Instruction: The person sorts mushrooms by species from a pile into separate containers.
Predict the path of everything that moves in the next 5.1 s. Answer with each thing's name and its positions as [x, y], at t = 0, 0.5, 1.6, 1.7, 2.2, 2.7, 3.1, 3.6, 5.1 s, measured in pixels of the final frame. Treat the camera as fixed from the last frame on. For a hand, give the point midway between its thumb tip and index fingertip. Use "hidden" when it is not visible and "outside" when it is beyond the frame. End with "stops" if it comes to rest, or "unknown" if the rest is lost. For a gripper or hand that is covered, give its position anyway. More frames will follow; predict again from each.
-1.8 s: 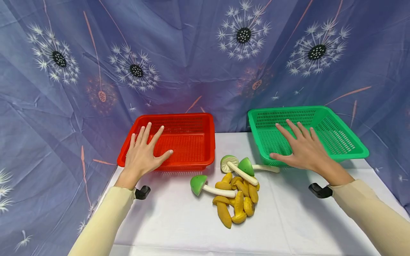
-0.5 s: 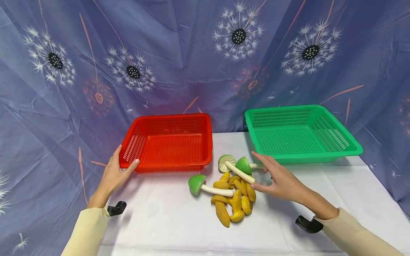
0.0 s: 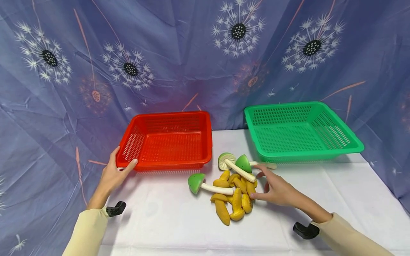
yellow toy mushroom: [250, 187] [251, 188] [259, 188] [260, 188] [257, 170] [235, 143] [214, 128] [189, 121] [193, 146]
right hand: [255, 181] [254, 188] [264, 190] [265, 189] [263, 172] [239, 144] [217, 130] [192, 122] [168, 123]

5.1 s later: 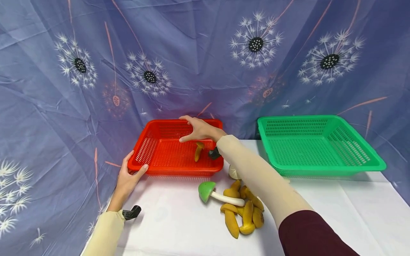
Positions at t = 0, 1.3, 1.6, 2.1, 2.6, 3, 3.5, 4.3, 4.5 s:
yellow toy mushroom: [247, 218] [247, 218] [247, 218] [247, 218] [250, 219] [249, 217] [250, 195] [237, 154] [232, 148]
right hand: [182, 129] [233, 160] [247, 182] [254, 209] [252, 214] [254, 214] [257, 194] [246, 154] [240, 148]

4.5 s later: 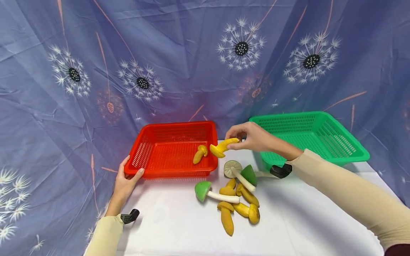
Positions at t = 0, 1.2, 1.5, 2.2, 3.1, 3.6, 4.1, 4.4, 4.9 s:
yellow toy mushroom: [223, 146] [176, 132] [173, 134] [192, 156] stops
right hand: [231, 146] [182, 130] [179, 132] [178, 131] [198, 139] [225, 163] [250, 195] [255, 207] [255, 214]

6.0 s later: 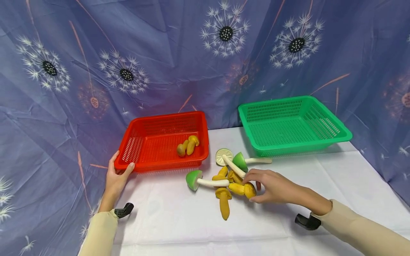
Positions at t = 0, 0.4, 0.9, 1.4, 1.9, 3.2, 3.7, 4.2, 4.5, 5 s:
yellow toy mushroom: [242, 189] [239, 172] [224, 150] [206, 129] [192, 120] [163, 129] [166, 145] stops
right hand: [250, 193] [248, 176] [234, 153] [216, 132] [200, 121] [169, 130] [166, 127] [169, 126] [173, 126] [190, 135]

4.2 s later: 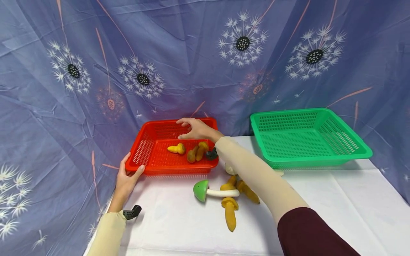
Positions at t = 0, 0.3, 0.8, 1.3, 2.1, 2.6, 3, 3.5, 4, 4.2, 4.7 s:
yellow toy mushroom: [229, 184] [229, 184] [229, 184] [229, 184] [229, 184] [228, 186] [229, 186] [223, 188] [217, 175] [215, 168] [209, 152]
right hand: [181, 131] [185, 131] [202, 141] [221, 170] [230, 184] [231, 192] [232, 192] [223, 192] [217, 179] [214, 171] [209, 154]

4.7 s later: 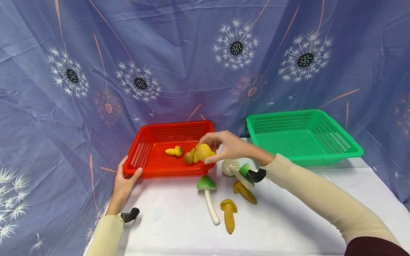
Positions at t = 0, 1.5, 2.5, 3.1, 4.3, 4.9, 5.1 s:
yellow toy mushroom: [205, 152] [183, 130] [185, 142] stops
right hand: [206, 154] [180, 129] [179, 133] [182, 134] [205, 160] [222, 188] [225, 195]

